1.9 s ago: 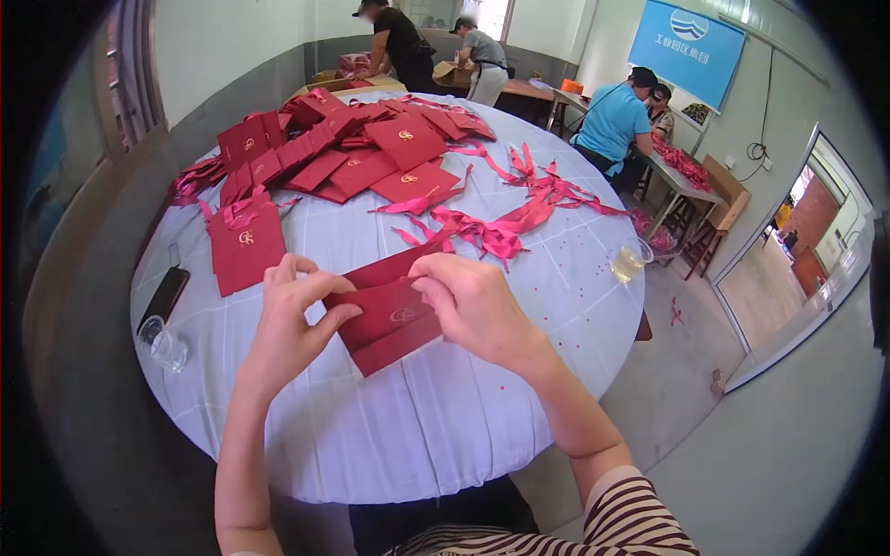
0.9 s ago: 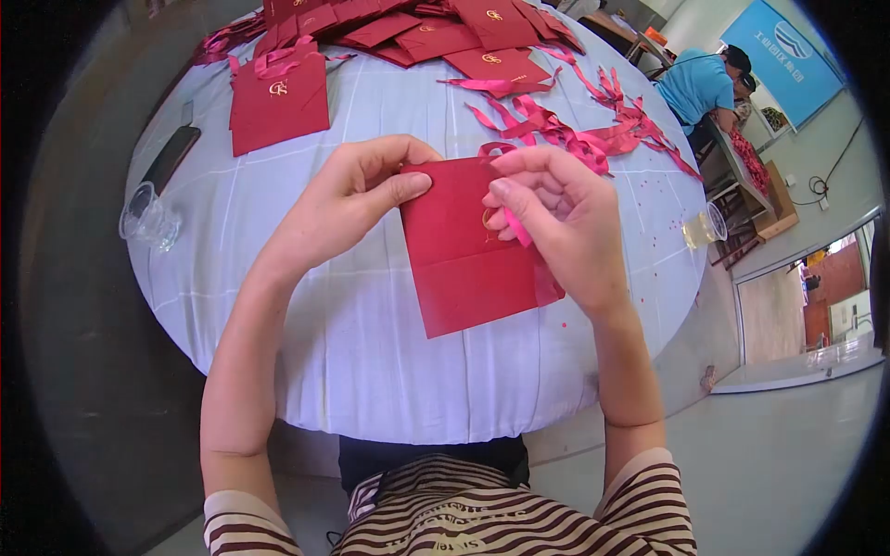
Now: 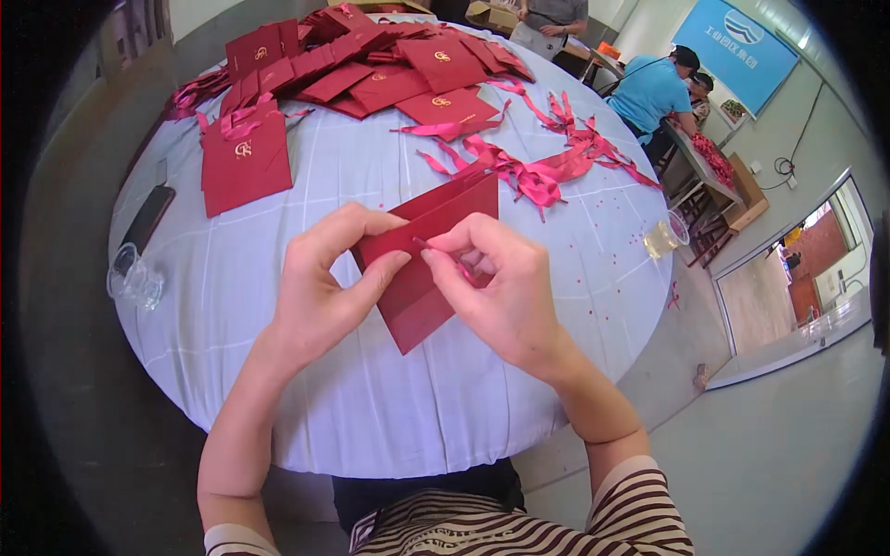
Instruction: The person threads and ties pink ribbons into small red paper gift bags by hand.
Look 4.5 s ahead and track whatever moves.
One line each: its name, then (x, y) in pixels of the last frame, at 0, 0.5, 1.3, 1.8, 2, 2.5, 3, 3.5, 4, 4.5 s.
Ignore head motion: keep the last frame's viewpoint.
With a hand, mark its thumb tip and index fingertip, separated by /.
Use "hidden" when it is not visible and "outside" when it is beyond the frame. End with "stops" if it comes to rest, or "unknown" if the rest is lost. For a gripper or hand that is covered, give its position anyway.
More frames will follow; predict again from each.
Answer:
red paper gift bag: (421, 264) (442, 238) (420, 259) (416, 285) (442, 283) (431, 287) (450, 273) (435, 268) (403, 281) (400, 288)
pink satin ribbon: (466, 271) (461, 291) (434, 249) (461, 336) (462, 343) (452, 339) (405, 233) (408, 264) (376, 246) (407, 255)
left hand: (397, 261)/(398, 233) (407, 269)/(421, 242) (388, 270)/(411, 240) (384, 265)/(399, 248) (390, 266)/(398, 246) (390, 271)/(395, 245) (393, 278)/(401, 258) (387, 263)/(376, 244) (357, 229)/(346, 221) (347, 243)/(342, 237)
right hand: (437, 252)/(443, 250) (443, 260)/(450, 256) (441, 256)/(449, 241) (424, 261)/(418, 247) (421, 252)/(425, 249) (415, 242)/(416, 245) (372, 68)/(372, 82) (365, 80)/(382, 88) (389, 254)/(405, 255) (481, 262)/(475, 259)

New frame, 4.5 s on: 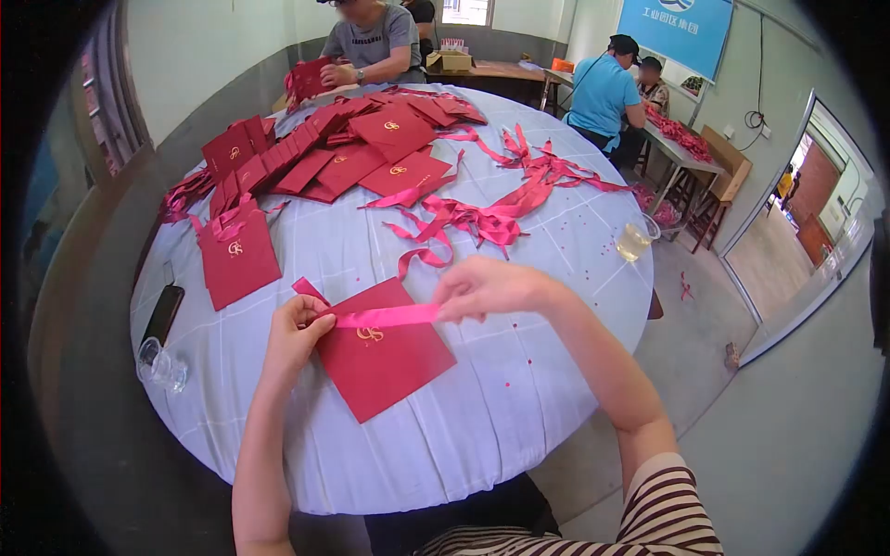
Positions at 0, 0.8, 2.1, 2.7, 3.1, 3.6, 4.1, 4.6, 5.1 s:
red paper gift bag: (382, 347) (388, 354) (388, 322) (386, 321) (388, 319) (386, 319) (395, 318) (415, 299) (420, 311)
pink satin ribbon: (378, 318) (396, 293) (412, 329) (414, 333) (418, 336) (413, 325) (429, 336) (444, 362) (446, 340)
left hand: (330, 317)/(325, 313) (359, 301)/(355, 294) (378, 277)/(381, 274) (375, 273)/(380, 271) (378, 277)/(383, 272) (374, 272)/(380, 271) (390, 291)/(388, 280) (409, 307)/(419, 285) (410, 308)/(411, 293)
right hand: (437, 313)/(435, 311) (438, 272)/(429, 264) (426, 289)/(423, 310) (417, 297)/(419, 313) (417, 295)/(420, 310) (425, 286)/(425, 304) (421, 298)/(423, 310) (431, 305)/(442, 324) (443, 271)/(446, 263)

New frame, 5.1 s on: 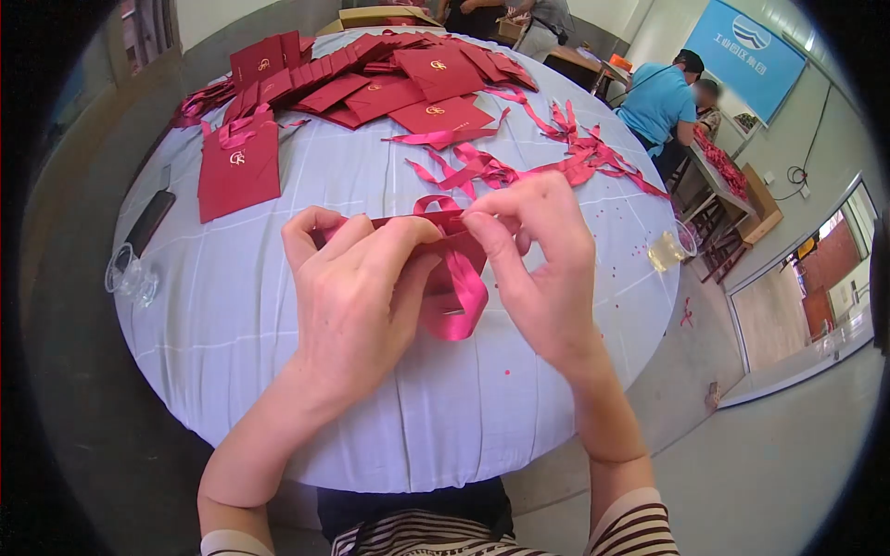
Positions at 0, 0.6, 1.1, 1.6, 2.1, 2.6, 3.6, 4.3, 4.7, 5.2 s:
red paper gift bag: (434, 264) (439, 277) (463, 286) (463, 283) (467, 291) (472, 343) (442, 382) (441, 390) (430, 415) (426, 416)
pink satin ribbon: (459, 309) (472, 317) (460, 259) (467, 200) (464, 214) (475, 274) (431, 327) (423, 341) (418, 356) (415, 357)
left hand: (421, 258)/(429, 238) (435, 275)/(441, 261) (443, 285)/(453, 276) (449, 283)/(442, 272) (451, 278)/(446, 278) (366, 269)/(386, 309) (408, 306)/(375, 275) (472, 418)/(497, 370) (461, 443)/(488, 396) (459, 453)/(481, 393)
right hand: (475, 220)/(482, 212) (460, 247)/(465, 244) (460, 184)/(454, 190) (489, 138)/(450, 153) (450, 215)/(464, 243) (491, 218)/(485, 238) (453, 286)/(466, 252) (444, 269)/(465, 248) (435, 271)/(448, 241) (466, 286)/(458, 247)

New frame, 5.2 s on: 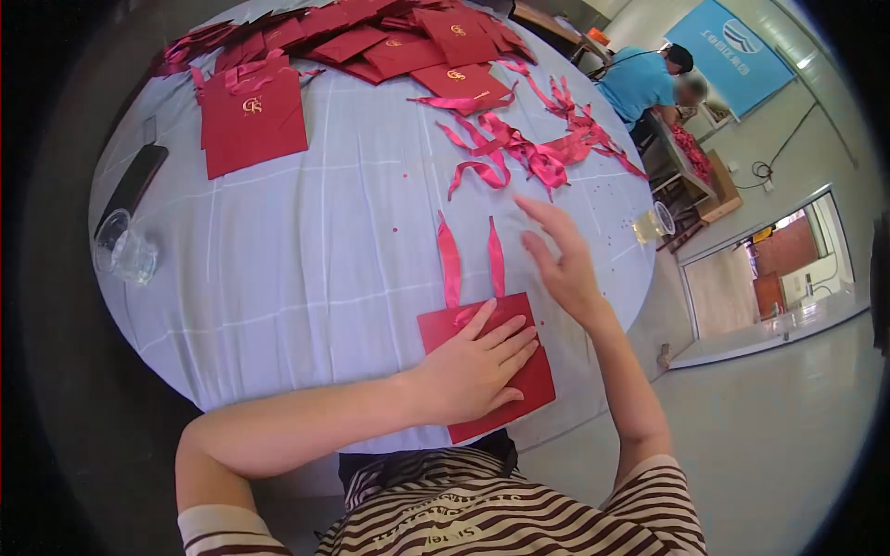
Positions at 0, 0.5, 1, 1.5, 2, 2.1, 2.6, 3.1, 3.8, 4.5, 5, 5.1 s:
red paper gift bag: (487, 366) (491, 367) (588, 332) (471, 307) (475, 322) (473, 333) (479, 343) (496, 286) (457, 229) (395, 175) (493, 217) (488, 215)
pink satin ribbon: (473, 313) (495, 281) (567, 244) (474, 221) (469, 229) (457, 235) (446, 261) (454, 206) (483, 156) (400, 96) (520, 146) (518, 148)
pink satin ribbon: (483, 171) (483, 171) (483, 171) (483, 171) (483, 171) (483, 171) (483, 171) (483, 171) (483, 171) (492, 194) (544, 242) (535, 254)
left hand: (520, 394)/(535, 341) (517, 393)/(533, 331) (542, 374)/(562, 297) (437, 247)/(441, 219) (445, 242)/(439, 219) (439, 235)/(433, 223) (443, 241)/(436, 220) (459, 278)/(475, 254) (379, 195)/(380, 184) (318, 164)/(316, 151) (440, 194)/(446, 174) (436, 195)/(446, 174)
right hand: (519, 250)/(514, 215) (529, 315)/(534, 305) (599, 296)/(611, 279) (500, 229)/(499, 222) (489, 270)/(499, 254) (488, 279)/(498, 264) (496, 289)/(507, 274) (529, 272)/(543, 261) (586, 178)/(582, 159) (504, 201)/(507, 199) (547, 232)/(542, 221) (532, 229)/(518, 219)

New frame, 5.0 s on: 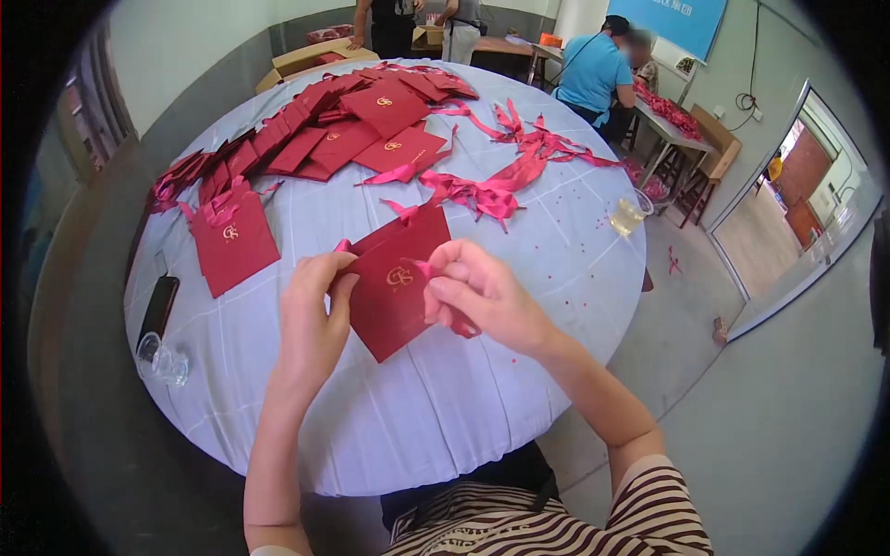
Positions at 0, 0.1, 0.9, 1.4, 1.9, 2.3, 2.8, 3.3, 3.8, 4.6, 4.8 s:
red paper gift bag: (398, 281) (395, 280) (401, 305) (410, 293) (416, 284) (409, 290) (402, 318) (430, 322) (434, 323) (431, 325) (439, 320)
pink satin ribbon: (400, 211) (401, 213) (350, 259) (412, 218) (365, 267) (359, 265) (374, 268) (372, 274) (370, 273) (375, 277) (374, 286)
pink satin ribbon: (442, 289) (441, 301) (394, 290) (407, 300) (404, 317) (384, 292) (392, 301) (445, 349) (442, 348) (440, 354) (421, 320)
left hand: (346, 278)/(345, 260) (345, 278)/(346, 260) (351, 290)/(357, 270) (361, 297)/(362, 269) (368, 310)/(371, 281) (364, 305)/(369, 277) (378, 313)/(369, 282) (379, 314)/(368, 290) (387, 317)/(385, 294) (388, 320)/(383, 298) (387, 325)/(392, 307)
right hand: (434, 281)/(431, 272) (423, 282)/(414, 277) (383, 290)/(385, 282) (387, 292)/(391, 288) (391, 301)/(391, 298) (394, 299)/(390, 282) (410, 297)/(407, 280) (398, 293)/(407, 291) (393, 283)/(401, 284) (404, 291)/(409, 295) (392, 262)/(399, 264)

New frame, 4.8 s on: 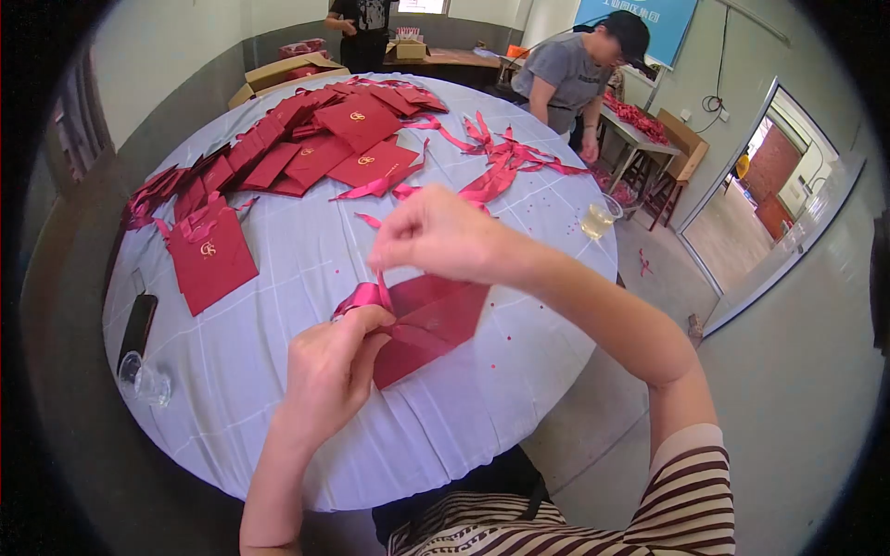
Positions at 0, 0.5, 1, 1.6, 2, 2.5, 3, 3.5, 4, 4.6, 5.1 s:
red paper gift bag: (424, 327) (430, 326) (419, 330) (364, 316) (367, 331) (370, 332) (370, 342) (389, 320) (392, 319) (370, 323) (375, 326)
pink satin ribbon: (359, 296) (365, 296) (359, 297) (349, 242) (353, 250) (366, 245) (367, 247) (400, 257) (391, 256) (363, 247) (373, 253)
pink satin ribbon: (406, 328) (398, 334) (382, 328) (343, 306) (393, 289) (403, 280) (402, 282) (424, 328) (427, 317) (401, 346) (407, 349)
left hand: (373, 334)/(378, 316) (393, 340)/(396, 314) (380, 338)/(384, 318) (311, 291)/(312, 284) (313, 303)/(312, 300) (339, 288)/(341, 277) (348, 291)/(346, 283) (349, 280)/(346, 264) (363, 292)/(369, 277) (349, 278)/(353, 266) (359, 283)/(364, 276)
right hand: (376, 272)/(383, 273) (326, 240)/(339, 244) (301, 217)/(314, 224) (358, 322)/(368, 314) (444, 275)/(442, 277) (443, 262)/(438, 259) (450, 265)/(445, 259) (466, 257)/(456, 251) (469, 244)/(449, 239) (396, 285)/(394, 282) (397, 292)/(401, 291)

